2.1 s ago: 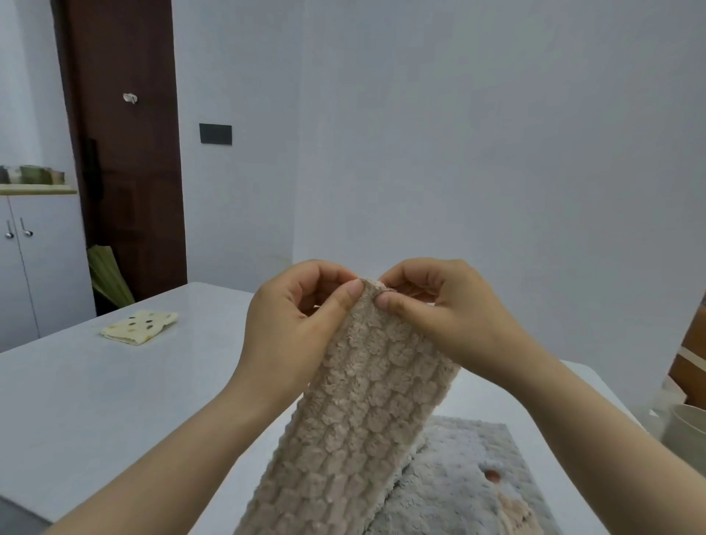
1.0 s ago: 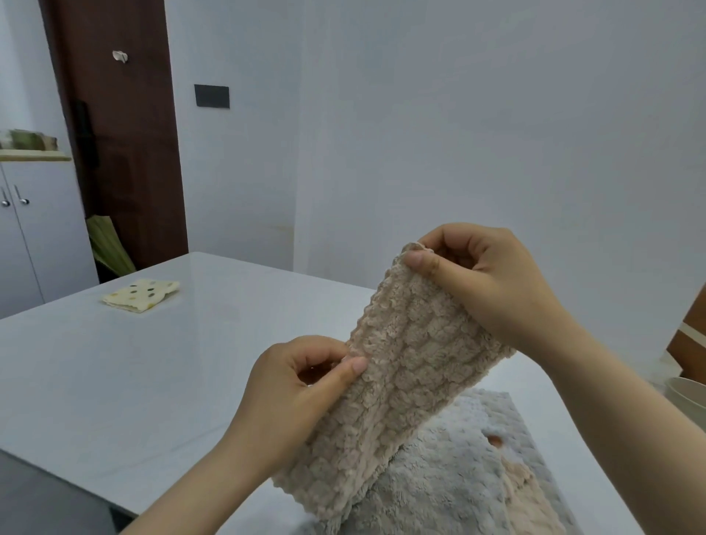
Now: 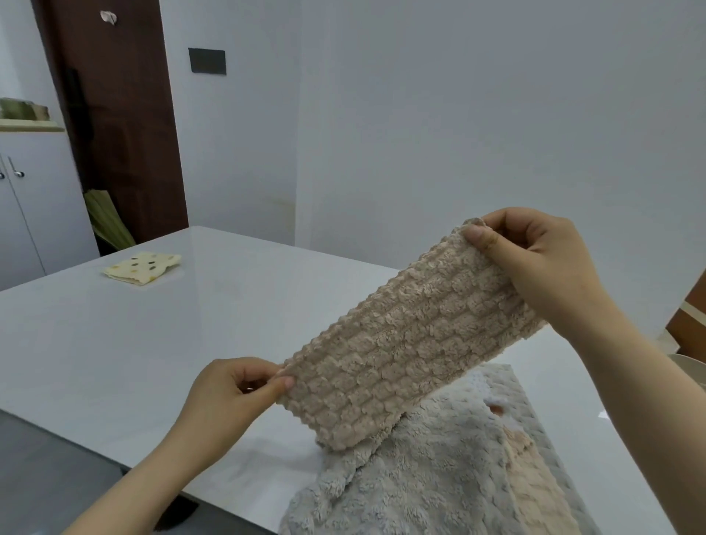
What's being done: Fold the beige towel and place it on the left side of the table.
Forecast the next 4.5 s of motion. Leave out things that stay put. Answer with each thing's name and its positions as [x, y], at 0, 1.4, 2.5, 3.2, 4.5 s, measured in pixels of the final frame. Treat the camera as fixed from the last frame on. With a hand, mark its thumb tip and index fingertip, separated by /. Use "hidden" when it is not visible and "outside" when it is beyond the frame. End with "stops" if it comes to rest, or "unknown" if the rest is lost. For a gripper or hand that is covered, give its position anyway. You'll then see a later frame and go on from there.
beige textured towel: [408, 336] [391, 402] [388, 445] [363, 450] [352, 452]
left hand: [295, 376]/[294, 390] [277, 337]/[279, 350] [374, 391]/[363, 371] [341, 379]/[346, 375] [326, 390]/[337, 377]
right hand: [466, 224]/[465, 237] [493, 339]/[493, 356] [395, 388]/[398, 368] [360, 383]/[378, 390] [363, 397]/[370, 363]

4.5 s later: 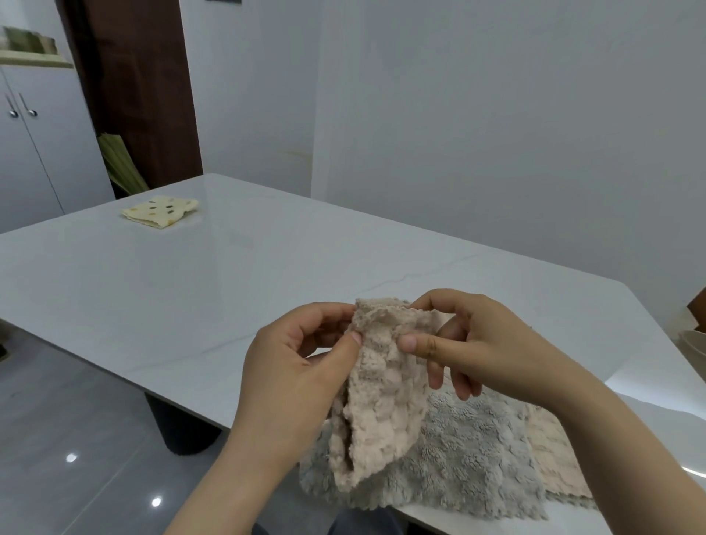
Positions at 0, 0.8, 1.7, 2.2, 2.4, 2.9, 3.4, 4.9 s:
beige textured towel: [383, 392] [366, 377] [369, 364] [354, 357] [347, 360] [290, 354] [188, 323] [157, 308]
left hand: [358, 330]/[371, 317] [317, 316]/[335, 301] [340, 322]/[341, 350] [316, 317]/[327, 321] [309, 318]/[319, 328] [242, 325]/[237, 323] [143, 301]/[143, 306] [128, 281]/[128, 279]
right hand: [396, 339]/[402, 308] [416, 338]/[420, 296] [401, 328]/[391, 320] [383, 341]/[381, 320] [380, 345]/[379, 322] [325, 336]/[332, 344] [225, 312]/[230, 318] [212, 308]/[222, 304]

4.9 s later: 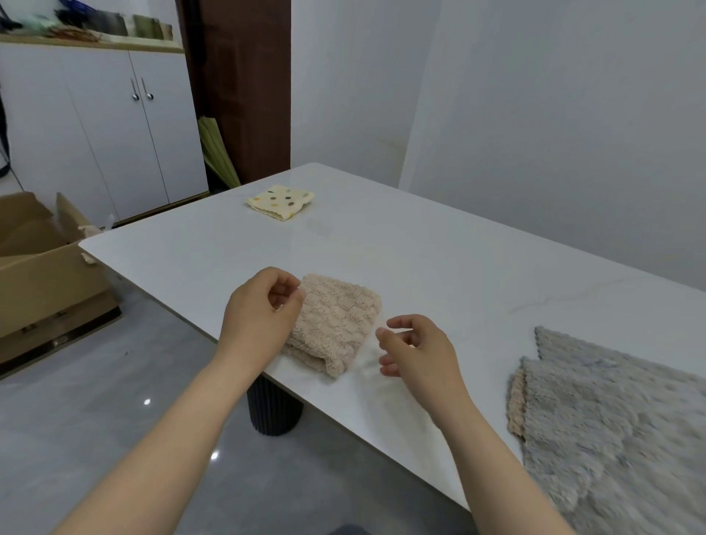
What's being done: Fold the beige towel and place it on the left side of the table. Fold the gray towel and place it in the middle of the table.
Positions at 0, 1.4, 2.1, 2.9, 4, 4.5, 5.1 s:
beige textured towel: [331, 322] [315, 320] stops
gray textured towel: [618, 447] [618, 447] [618, 447] [625, 436] [683, 343] [539, 396] [526, 407]
left hand: [300, 289]/[300, 286] outside/[656, 527] outside outside/[630, 523] outside [594, 296]/[598, 278] [560, 345]/[553, 333]
right hand: [383, 328]/[388, 323] outside outside outside outside outside/[691, 309] [658, 367]/[673, 370]

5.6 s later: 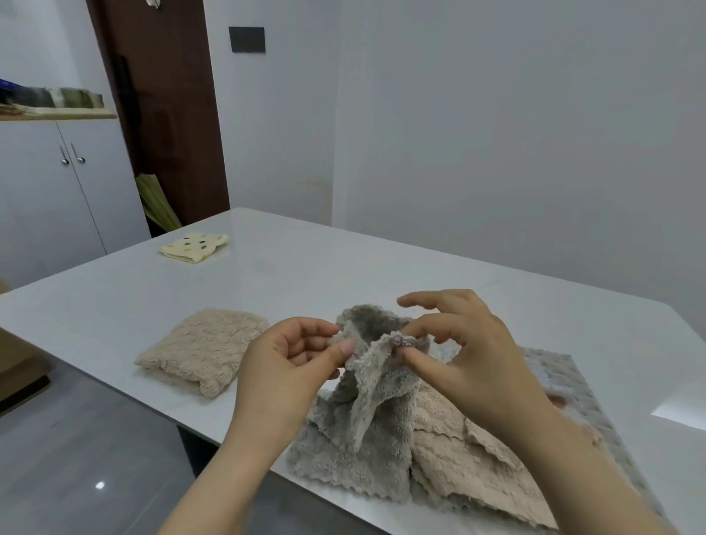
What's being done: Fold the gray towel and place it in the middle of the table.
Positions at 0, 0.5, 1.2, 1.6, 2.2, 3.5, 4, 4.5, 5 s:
gray textured towel: [367, 406] [367, 418] [369, 415] [369, 416] [369, 417] [358, 397] [367, 393] [349, 400] [349, 402]
left hand: [352, 344]/[343, 331] [349, 356]/[349, 345] [353, 355]/[362, 344] [359, 359]/[368, 349] [365, 365]/[365, 355] [321, 319]/[327, 314] [309, 304]/[315, 301] [332, 292]/[342, 284] [357, 329]/[348, 304]
right hand: [397, 349]/[399, 351] [380, 370]/[388, 371] [373, 358]/[375, 350] [375, 358]/[383, 364] [377, 357]/[382, 361] [409, 340]/[393, 302] [427, 314]/[433, 308] [390, 327]/[381, 266] [375, 296]/[380, 301]

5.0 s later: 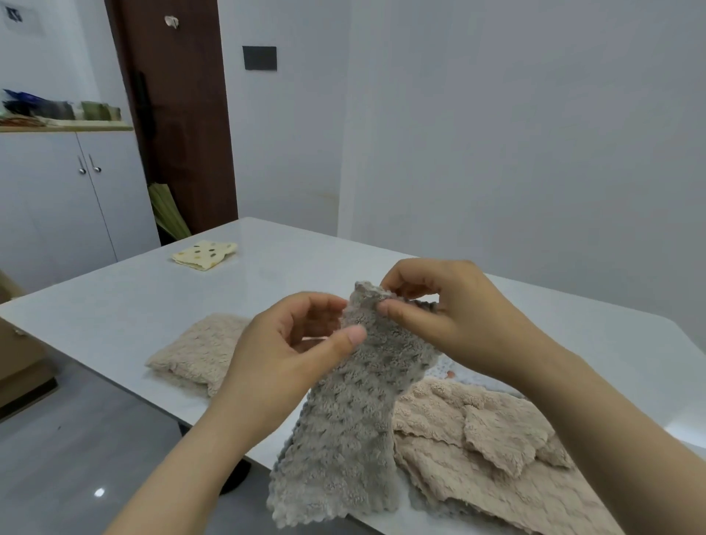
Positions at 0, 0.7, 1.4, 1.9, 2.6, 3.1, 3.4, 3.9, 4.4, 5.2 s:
gray textured towel: [351, 403] [360, 396] [381, 364] [385, 358] [383, 418] [386, 410] [381, 411] [364, 429] [356, 441] [346, 456]
left hand: [359, 333]/[352, 310] [358, 368]/[345, 360] [331, 413]/[312, 431] [288, 408]/[291, 410] [288, 378]/[285, 379] [301, 362]/[298, 364] [338, 365]/[339, 358] [350, 383]/[352, 371] [340, 386]/[337, 385] [338, 394]/[334, 375]
right hand: [377, 303]/[382, 308] [384, 288]/[396, 300] [419, 258]/[423, 270] [442, 257]/[446, 269] [469, 351]/[470, 370] [463, 343]/[468, 359] [425, 352]/[432, 362] [383, 395]/[375, 354] [362, 393]/[369, 383] [346, 391]/[351, 382]

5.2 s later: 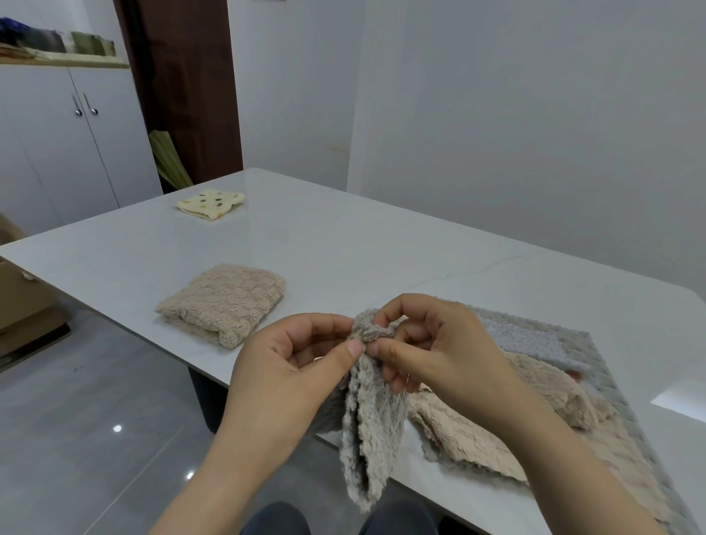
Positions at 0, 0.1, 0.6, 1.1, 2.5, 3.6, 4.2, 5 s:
gray textured towel: [370, 408] [370, 408] [361, 403] [341, 386] [367, 357] [331, 270] [324, 215] [333, 203]
left hand: [364, 346]/[359, 326] [361, 351]/[359, 327] [346, 346]/[350, 325] [316, 330]/[314, 309] [331, 326]/[328, 343] [298, 248]/[299, 240] [311, 217]/[309, 192] [316, 202]/[322, 187]
right hand: [370, 343]/[375, 334] [370, 343]/[375, 334] [374, 353]/[379, 331] [403, 368]/[413, 360] [393, 335]/[393, 307] [364, 262]/[380, 241] [336, 220]/[345, 203] [338, 203]/[351, 191]

